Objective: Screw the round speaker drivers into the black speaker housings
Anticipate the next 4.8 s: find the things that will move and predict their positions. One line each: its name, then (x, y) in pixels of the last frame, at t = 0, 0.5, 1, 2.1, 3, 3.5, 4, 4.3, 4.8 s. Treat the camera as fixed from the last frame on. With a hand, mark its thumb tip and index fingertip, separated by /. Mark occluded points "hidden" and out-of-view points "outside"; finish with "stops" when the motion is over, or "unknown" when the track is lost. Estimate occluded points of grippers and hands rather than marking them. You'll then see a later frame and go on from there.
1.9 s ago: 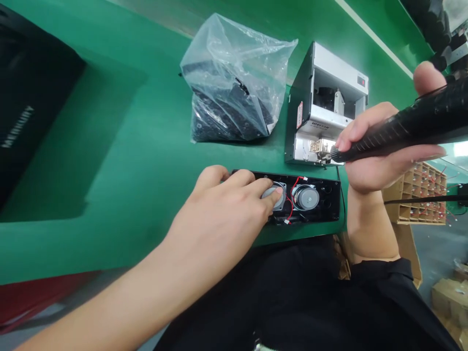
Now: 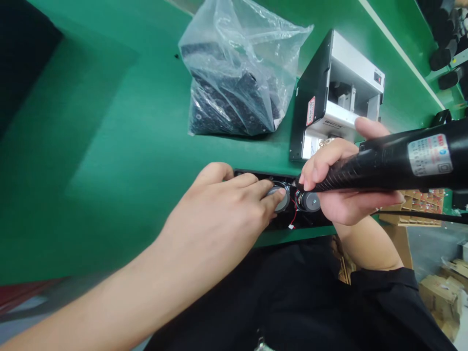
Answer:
black electric screwdriver: (391, 163) (374, 163) (363, 163) (450, 178) (424, 239) (406, 283) (407, 290) (412, 291) (402, 280)
left hand: (270, 196)/(271, 204) (269, 193)/(265, 211) (271, 194)/(270, 204) (271, 202)/(276, 199) (297, 219)/(289, 229) (292, 214)/(284, 224) (289, 214)/(281, 226) (287, 212)/(280, 226) (285, 213)/(277, 228)

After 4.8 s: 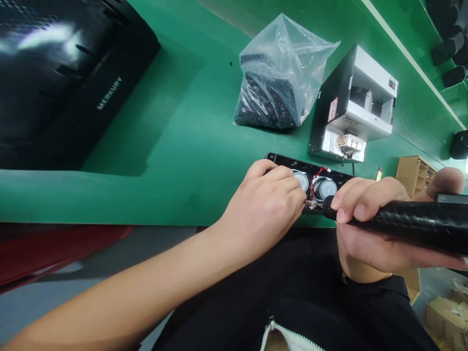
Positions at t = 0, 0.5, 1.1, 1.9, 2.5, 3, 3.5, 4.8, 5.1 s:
black electric screwdriver: (402, 220) (403, 228) (382, 208) (376, 204) (382, 201) (399, 210) (415, 225) (429, 222) (412, 225)
left hand: (303, 194)/(295, 208) (306, 192)/(292, 207) (294, 183)/(294, 188) (289, 185)/(288, 195) (292, 186)/(289, 196) (298, 192)/(304, 191) (313, 202)/(305, 211) (318, 199)/(311, 206) (303, 190)/(311, 176)
right hand: outside/(452, 178) (420, 246)/(440, 181) (425, 239)/(396, 172) (403, 232)/(333, 202) (377, 242)/(359, 169) outside/(443, 169) outside outside outside/(466, 187)

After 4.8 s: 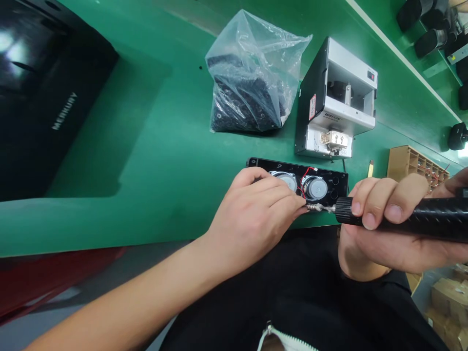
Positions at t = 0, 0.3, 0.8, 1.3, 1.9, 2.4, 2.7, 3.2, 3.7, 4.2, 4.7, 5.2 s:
black electric screwdriver: (409, 215) (392, 220) (365, 210) (353, 222) (362, 252) (438, 150) (421, 115) (409, 158) (362, 142) (347, 144) (350, 147) (364, 151)
black speaker housing with two drivers: (298, 185) (298, 187) (299, 187) (299, 187) (298, 186) (296, 188) (312, 189) stops
left hand: (306, 201)/(300, 208) (290, 193)/(297, 177) (282, 187)/(279, 196) (282, 188)/(278, 197) (282, 190)/(282, 196) (282, 209)/(264, 148) (299, 207)/(300, 174) (290, 208)/(302, 201) (294, 208)/(305, 202) (302, 207)/(303, 200) (304, 206)/(303, 198) (306, 206)/(307, 196)
right hand: outside outside/(438, 179) (408, 256)/(356, 180) (361, 264)/(356, 185) (329, 276)/(327, 213) outside (449, 125)/(421, 76) outside/(437, 109) (382, 178)/(348, 106) (388, 172)/(338, 106) (389, 169)/(349, 106) (331, 175)/(284, 155)

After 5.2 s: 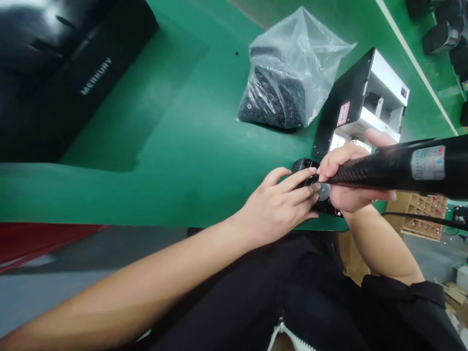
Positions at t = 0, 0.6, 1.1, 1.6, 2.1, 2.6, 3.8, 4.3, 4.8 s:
black electric screwdriver: (399, 169) (394, 172) outside outside (409, 223) (387, 217) (378, 213) stops
left hand: (317, 209)/(318, 199) (312, 208)/(317, 201) (303, 205)/(306, 159) (304, 206)/(307, 159) (308, 211)/(310, 160) (312, 213)/(311, 160) stops
right hand: (367, 188)/(309, 157) (382, 215)/(324, 140) outside/(465, 118) outside (450, 269)/(429, 178) (368, 256)/(347, 158) (429, 235)/(394, 175) (419, 265)/(404, 180) (423, 243)/(392, 176)

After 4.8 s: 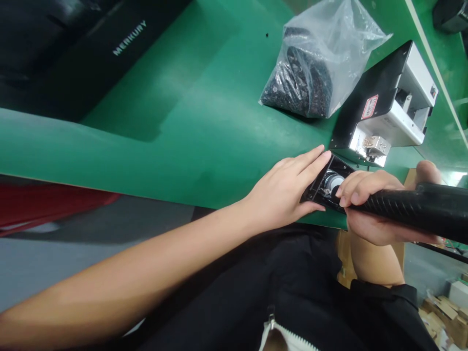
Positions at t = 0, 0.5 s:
right hand: (460, 241)/(435, 166) outside/(445, 173)

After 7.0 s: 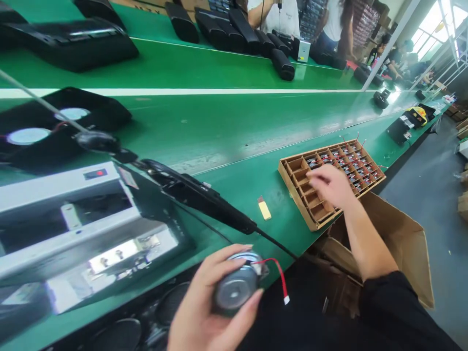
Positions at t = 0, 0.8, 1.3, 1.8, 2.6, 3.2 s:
round speaker driver with red wire: (238, 284) (137, 350) outside outside outside outside
round speaker driver with red wire: hidden (317, 176) (321, 172) (154, 343) (180, 322) (171, 326)
right hand: (300, 188)/(300, 180) (314, 161)/(315, 153) (315, 173)/(324, 168) outside (192, 329)/(162, 328) (181, 333)/(160, 324)

